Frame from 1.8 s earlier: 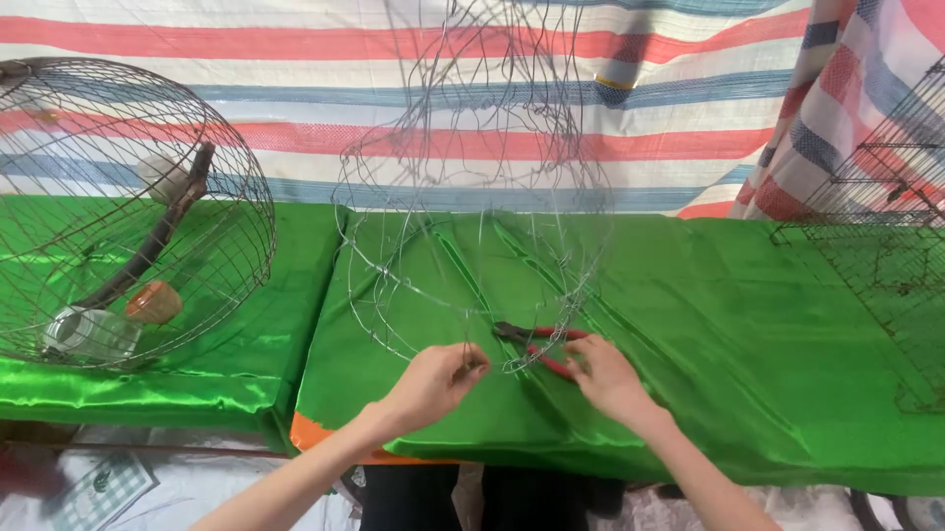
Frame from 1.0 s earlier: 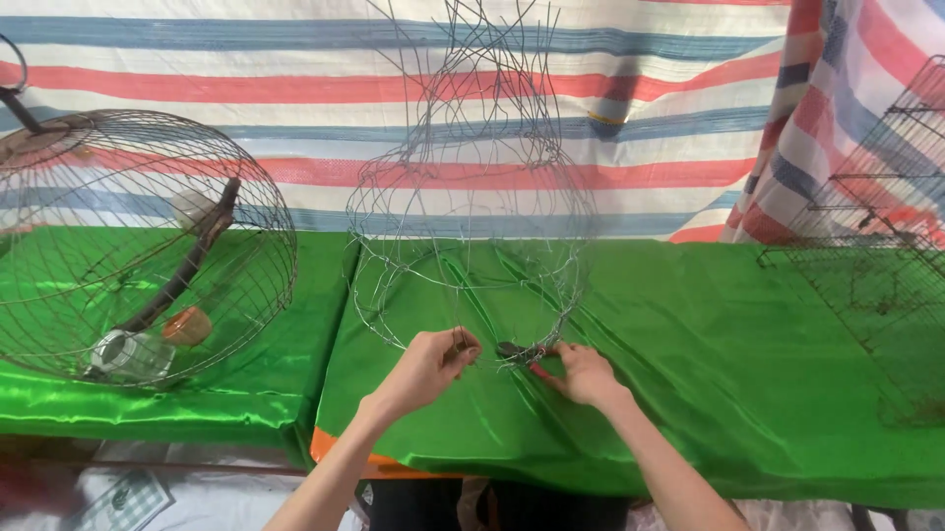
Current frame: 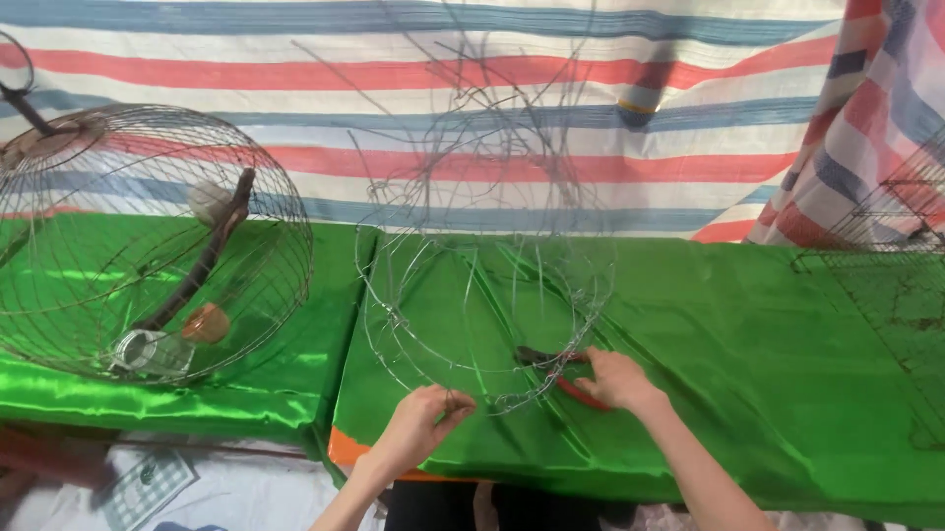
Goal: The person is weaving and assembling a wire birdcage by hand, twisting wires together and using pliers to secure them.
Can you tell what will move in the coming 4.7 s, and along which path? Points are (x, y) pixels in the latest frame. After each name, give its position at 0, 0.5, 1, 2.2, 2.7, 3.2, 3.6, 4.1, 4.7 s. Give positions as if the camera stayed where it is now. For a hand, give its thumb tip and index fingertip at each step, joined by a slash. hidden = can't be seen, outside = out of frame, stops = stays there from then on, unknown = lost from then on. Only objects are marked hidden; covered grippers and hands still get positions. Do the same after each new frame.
unfinished silver wire birdcage frame: (484, 248) (490, 246) (494, 249) (494, 191) (485, 178) (480, 183) (479, 192) (478, 195) (478, 204)
left hand: (469, 413)/(475, 408) (474, 413)/(482, 402) (478, 413)/(479, 414) (512, 299)/(509, 301) (479, 272)/(465, 253) (497, 286)/(499, 282) (493, 310)/(493, 311) (493, 322)/(496, 326) (495, 336)/(495, 337)
right hand: (576, 387)/(580, 360) (583, 385)/(581, 364) (536, 410)/(535, 401) (504, 249)/(495, 208) (498, 214)/(489, 199) (492, 198)/(490, 202) (496, 205)/(496, 212) (486, 200)/(480, 208) (532, 130)/(509, 72)

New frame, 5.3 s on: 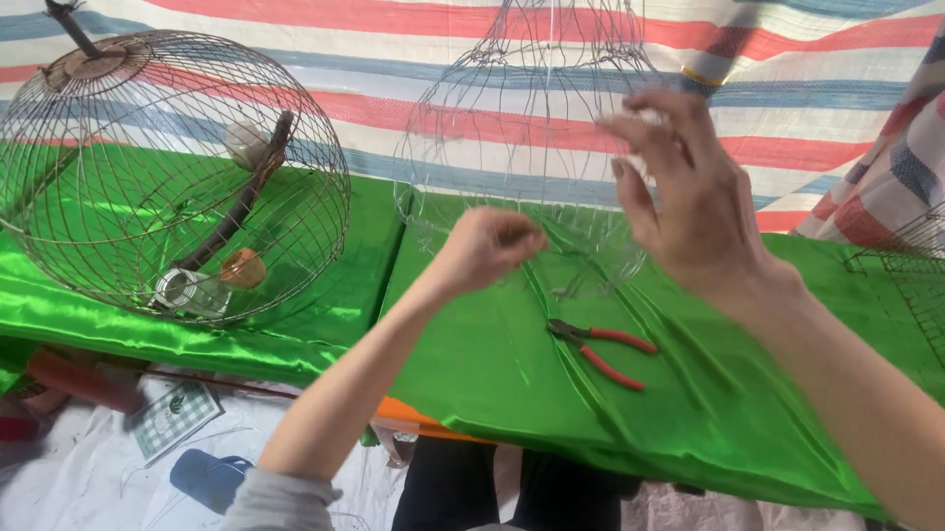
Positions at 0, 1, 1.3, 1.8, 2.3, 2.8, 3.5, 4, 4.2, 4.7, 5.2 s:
unfinished silver wire birdcage frame: (534, 133) (539, 122) (540, 119) (534, 131) (537, 129) (544, 120) (544, 142) (535, 143) (533, 142) (533, 149) (539, 156)
left hand: (539, 241)/(546, 242) (541, 217)/(541, 215) (541, 210)/(543, 211) (539, 227)/(538, 230) (542, 239)/(541, 242) (533, 221)/(537, 228) (529, 269)/(537, 267) (533, 275)/(542, 273) (535, 279)/(540, 276) (541, 286)/(548, 286) (547, 291)/(542, 300)
right hand: (619, 158)/(609, 121) (524, 288)/(553, 216) (554, 239)/(558, 218) (558, 241)/(557, 240) (567, 250)/(559, 246) (652, 239)/(637, 218) (574, 182)/(573, 165) (551, 171)/(569, 186) (553, 175)/(563, 191) (566, 191)/(568, 188) (455, 185)/(463, 172)

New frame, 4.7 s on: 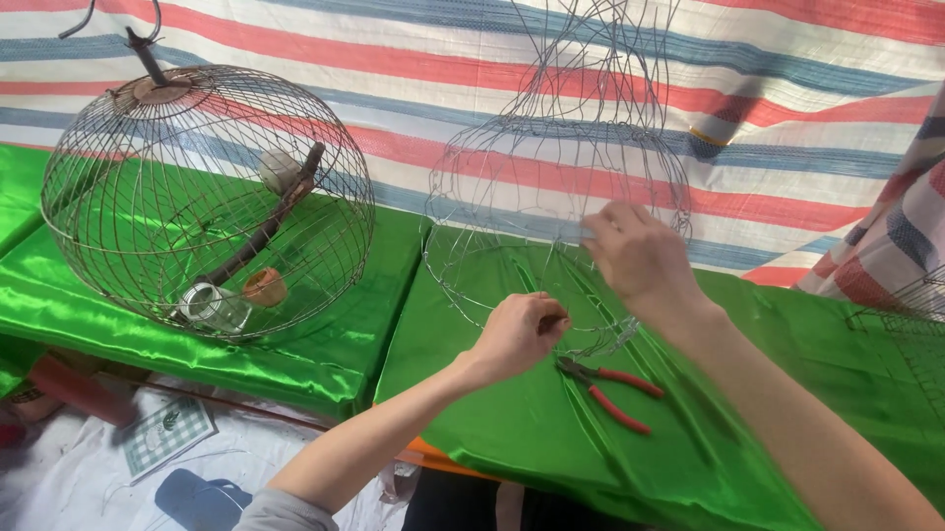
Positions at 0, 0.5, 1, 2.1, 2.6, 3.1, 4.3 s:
unfinished silver wire birdcage frame: (558, 195) (563, 201) (564, 205) (558, 201) (560, 203) (559, 201) (573, 182)
left hand: (559, 325)/(565, 325) (564, 329)/(559, 338) (568, 321)/(562, 331) (560, 336)/(557, 345) (560, 341)/(553, 352) (567, 339)/(559, 350) (571, 283)/(574, 282)
right hand: (589, 236)/(591, 233) (482, 223)/(489, 211) (500, 218)/(496, 220) (453, 222)/(481, 202) (465, 208)/(474, 206) (453, 215)/(473, 204) (660, 293)/(645, 285)

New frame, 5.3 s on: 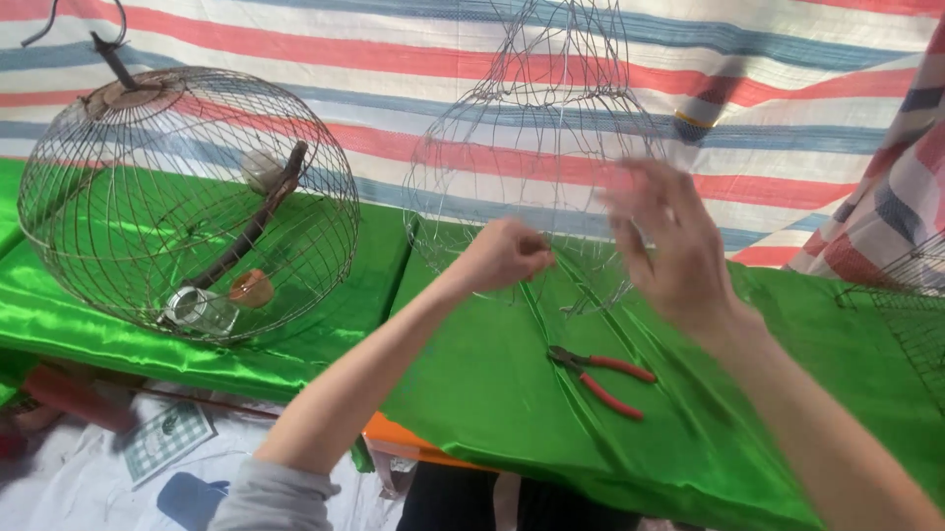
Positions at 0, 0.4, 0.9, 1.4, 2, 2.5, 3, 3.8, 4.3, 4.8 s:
unfinished silver wire birdcage frame: (539, 159) (542, 153) (546, 152) (541, 156) (546, 177) (548, 186) (542, 181) (543, 189) stops
long thin wire strand: hidden hidden hidden hidden hidden hidden (534, 248) (545, 221) (611, 204) (691, 224)
left hand: (548, 262)/(550, 266) (562, 227)/(565, 229) (559, 227)/(561, 228) (556, 238)/(558, 240) (549, 281)/(545, 287) (554, 309)/(553, 316) (551, 311)/(550, 317) (554, 316)/(552, 320) (551, 329)/(552, 335) (553, 313)/(553, 318)
right hand: (616, 211)/(598, 194) (647, 267)/(628, 253) (561, 288)/(565, 231) (564, 278)/(560, 246) (570, 311)/(563, 296) (539, 215)/(548, 181) (532, 213)/(540, 177) (618, 146)/(557, 125) (681, 87)/(693, 78) (861, 176)/(854, 179)

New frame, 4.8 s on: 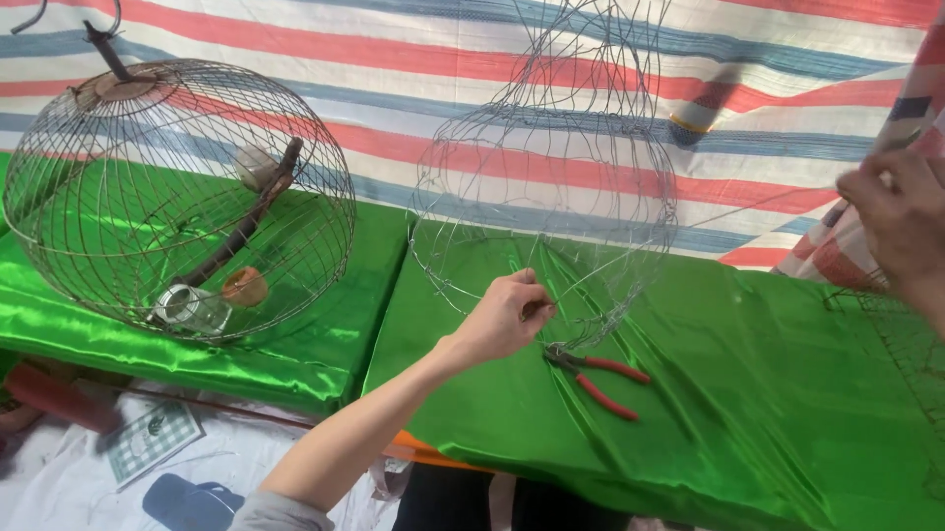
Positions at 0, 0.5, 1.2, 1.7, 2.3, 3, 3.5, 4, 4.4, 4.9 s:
long thin wire strand: (687, 226) (677, 208) (572, 166) (561, 170) (571, 160) (538, 236) (534, 241) (531, 237) (547, 238) (559, 236)
left hand: (550, 312)/(550, 316) (543, 308)/(545, 310) (539, 312)/(542, 317) (536, 313)/(537, 322) (531, 311)/(535, 319) (547, 351)/(550, 358) (554, 355)/(556, 359) (549, 340)/(549, 343) (555, 331)/(555, 339) (561, 314)/(557, 322)
right hand: (850, 181)/(843, 184) (766, 301)/(754, 291) (608, 253)/(595, 245) (594, 255)/(578, 256) (620, 248)/(602, 234) (564, 307)/(557, 315) (558, 314)/(556, 312) (562, 296)/(559, 308) (570, 293)/(564, 295) (579, 290)/(600, 241)

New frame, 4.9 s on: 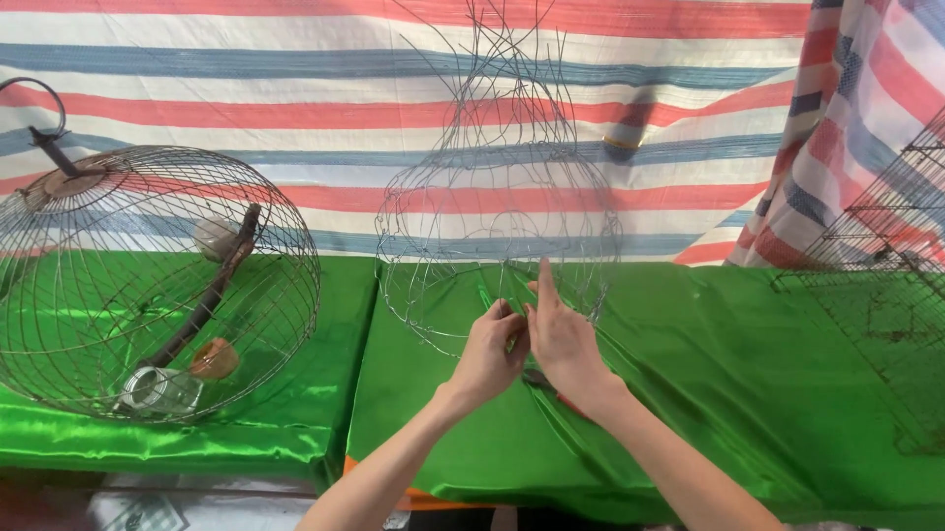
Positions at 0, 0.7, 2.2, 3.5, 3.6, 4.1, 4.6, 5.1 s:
left hand: (527, 335)/(524, 344) (520, 313)/(522, 319) (526, 306)/(529, 312) (520, 296)/(523, 298) (516, 287)/(521, 288) (521, 287)/(524, 286) stops
right hand: (535, 310)/(547, 262) (565, 321)/(547, 288) (534, 364)/(545, 371) (540, 371)/(530, 363) (528, 358)/(520, 353) (512, 348)/(500, 332) (526, 344)/(515, 335) (552, 347)/(538, 350)

